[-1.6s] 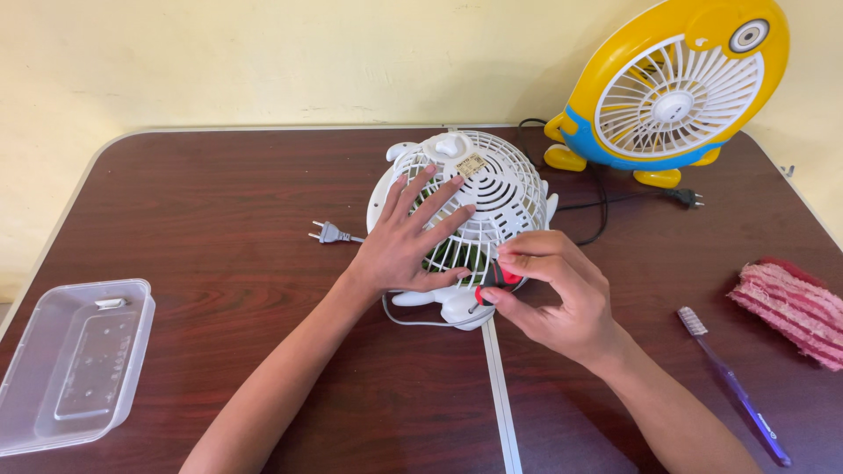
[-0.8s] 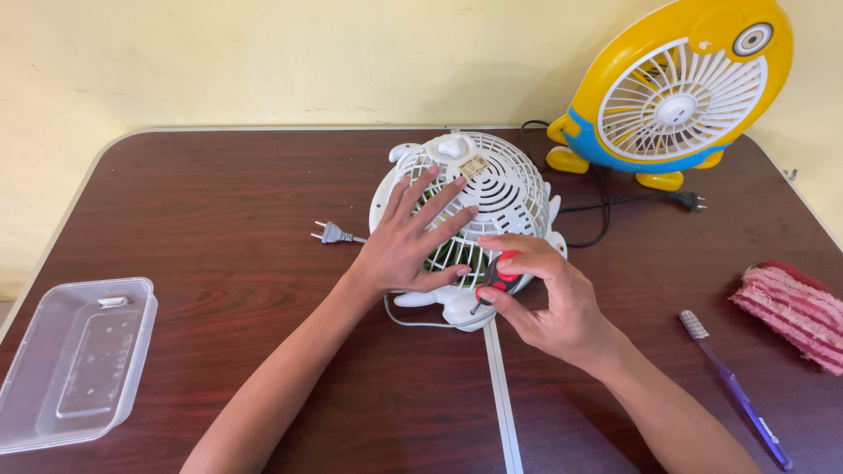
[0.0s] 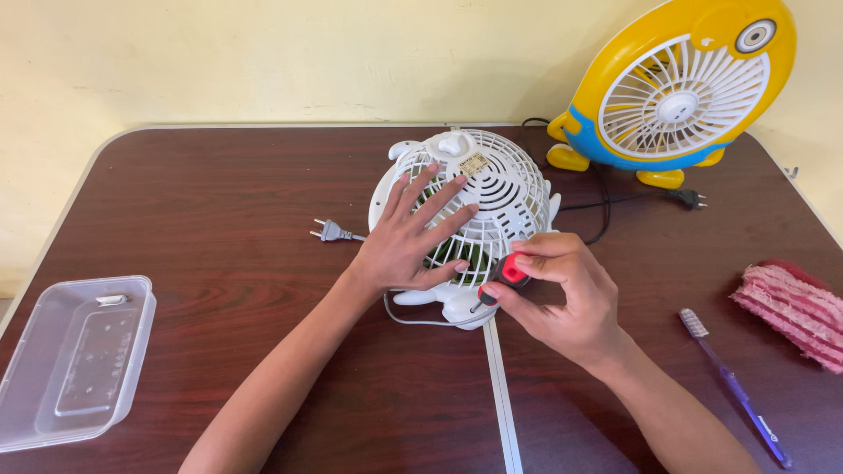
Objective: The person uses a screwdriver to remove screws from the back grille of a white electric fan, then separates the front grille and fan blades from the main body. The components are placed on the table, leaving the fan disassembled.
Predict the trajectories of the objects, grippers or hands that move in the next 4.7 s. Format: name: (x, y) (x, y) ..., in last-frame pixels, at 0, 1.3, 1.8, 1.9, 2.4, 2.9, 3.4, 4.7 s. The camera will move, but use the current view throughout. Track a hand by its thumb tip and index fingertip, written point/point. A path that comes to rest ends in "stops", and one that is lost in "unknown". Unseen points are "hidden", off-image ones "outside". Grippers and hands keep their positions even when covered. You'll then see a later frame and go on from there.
white electric fan with green grille: (464, 222) (463, 222) (461, 220) (459, 215) (442, 203) stops
red and black screwdriver: (501, 279) (495, 281) (502, 272) (510, 261) (555, 219) (530, 240) (512, 254) (507, 250)
left hand: (467, 262)/(474, 208) (466, 263)/(473, 208) (460, 255)/(474, 203) (456, 247)/(469, 197) (456, 252)/(466, 193) (473, 262)/(483, 196) (461, 304)/(482, 197) (462, 297)/(479, 198)
right hand: (488, 285)/(521, 259) (501, 285)/(516, 263) (496, 282)/(526, 248) (500, 273)/(530, 240) (552, 218)/(586, 187) (525, 243)/(558, 210) (500, 264)/(534, 231) (519, 250)/(518, 209)

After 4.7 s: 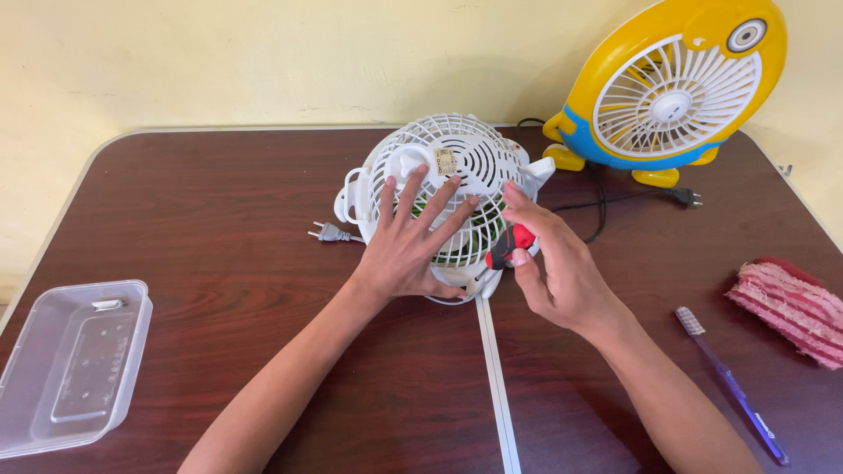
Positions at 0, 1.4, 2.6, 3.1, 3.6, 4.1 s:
left hand: (460, 298)/(475, 199) (462, 294)/(475, 198) (465, 268)/(475, 198) stops
right hand: (515, 250)/(513, 209) (518, 250)/(525, 223) (513, 244)/(520, 220) stops

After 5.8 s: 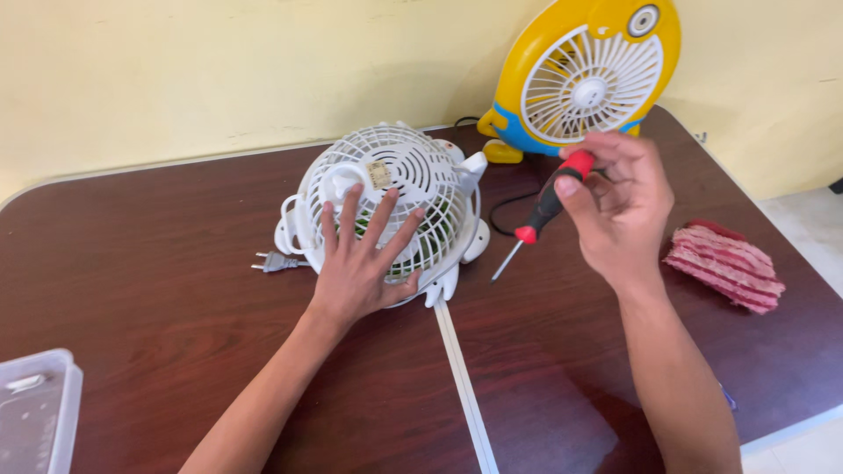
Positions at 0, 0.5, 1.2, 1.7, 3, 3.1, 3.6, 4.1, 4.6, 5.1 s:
white electric fan with green grille: (387, 215) (392, 213) (389, 212) (396, 226) (378, 226) (380, 230) (415, 221) (420, 252) (414, 239) (416, 212)
red and black screwdriver: (544, 213) (575, 220) (586, 240) stops
left hand: (415, 273)/(421, 213) (418, 273)/(422, 211) (420, 276)/(424, 210) (344, 238)/(295, 161) (268, 248)/(241, 221) (271, 253)/(235, 230) (356, 236)/(307, 231) (432, 153)/(384, 128) (388, 240)/(371, 155) (421, 240)/(391, 122)
right hand: (562, 181)/(586, 146) (562, 185)/(567, 173) (530, 186)/(553, 139) (436, 303)/(447, 192) (448, 312)/(463, 202) (454, 312)/(476, 205) (498, 273)/(491, 235) (516, 262)/(515, 223) (515, 236)/(517, 196) (469, 178)/(470, 140)

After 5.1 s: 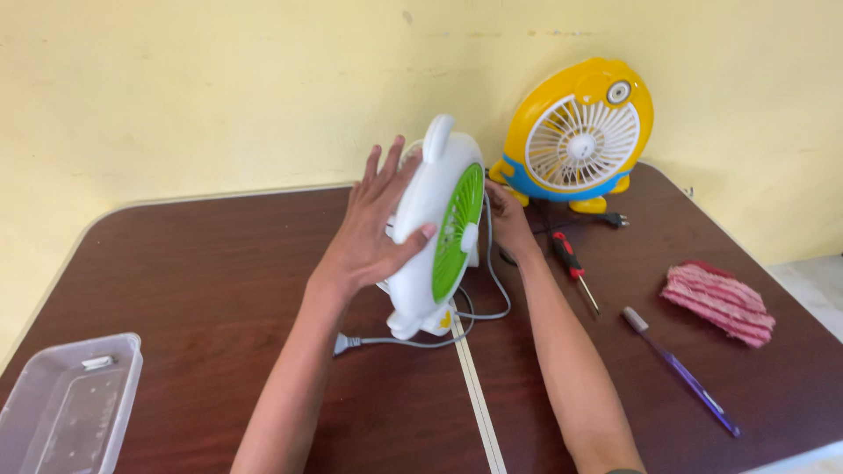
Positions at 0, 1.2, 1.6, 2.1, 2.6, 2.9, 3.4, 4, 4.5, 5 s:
white electric fan with green grille: (429, 226) (410, 206) (395, 199) (399, 200) (400, 201) (400, 204) (397, 203) stops
left hand: (432, 232)/(416, 151) (407, 195)/(390, 152) (395, 186)/(371, 146) (393, 186)/(378, 157) (393, 189)/(377, 160) (417, 220)/(397, 158) (439, 251)/(413, 170) (434, 248)/(411, 173) (437, 249)/(412, 184) (433, 308)/(439, 237)
right hand: (474, 209)/(474, 180) (414, 193)/(415, 178) (408, 184)/(427, 178) (408, 190)/(411, 177) (417, 192)/(421, 188) (429, 231)/(452, 219) (427, 280)/(437, 252) (434, 281)/(441, 253) (434, 304)/(439, 281) (438, 299)/(438, 290)

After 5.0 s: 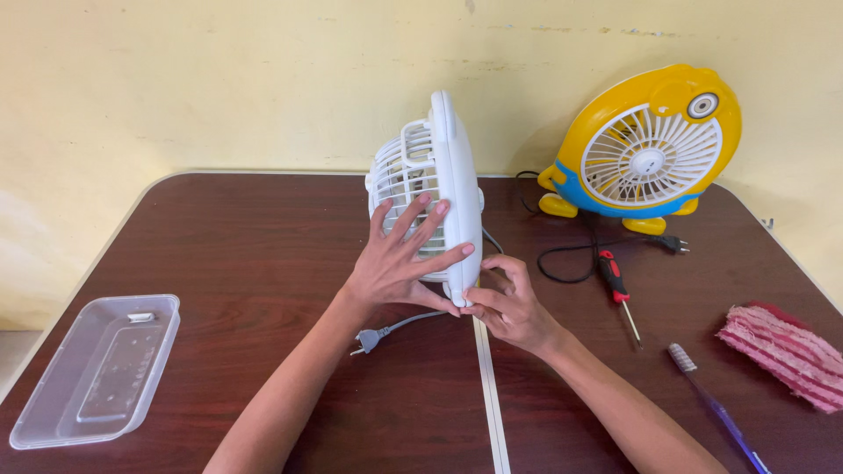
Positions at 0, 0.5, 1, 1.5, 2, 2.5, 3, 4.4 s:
left hand: (460, 320)/(475, 247) (450, 278)/(442, 241) (450, 278)/(434, 242) (444, 272)/(425, 246) (473, 318)/(461, 273) (474, 309)/(456, 277) (445, 156)/(428, 113) (455, 228)/(451, 167)
right hand: (466, 311)/(467, 302) (474, 309)/(476, 298) (473, 305)/(475, 295) (479, 311)/(484, 293) (471, 312)/(477, 295) (480, 307)/(486, 293) (448, 177)/(468, 179) (458, 245)/(467, 228)

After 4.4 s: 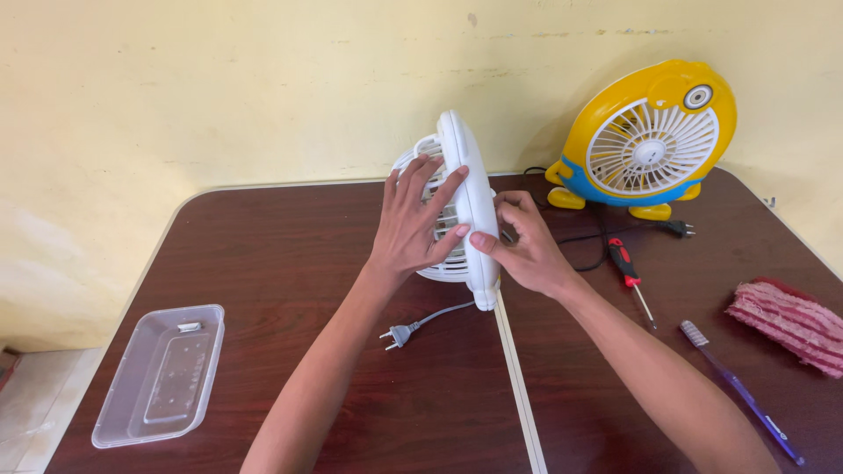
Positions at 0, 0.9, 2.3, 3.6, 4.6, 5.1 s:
left hand: (469, 225)/(463, 170) (482, 244)/(466, 164) (489, 241)/(471, 157) (496, 271)/(480, 174) (495, 263)/(452, 175) (486, 235)/(453, 164)
right hand: (474, 240)/(479, 224) (482, 275)/(497, 235) (496, 265)/(508, 228) (497, 298)/(502, 249) (498, 262)/(511, 220) (477, 176)/(493, 144)

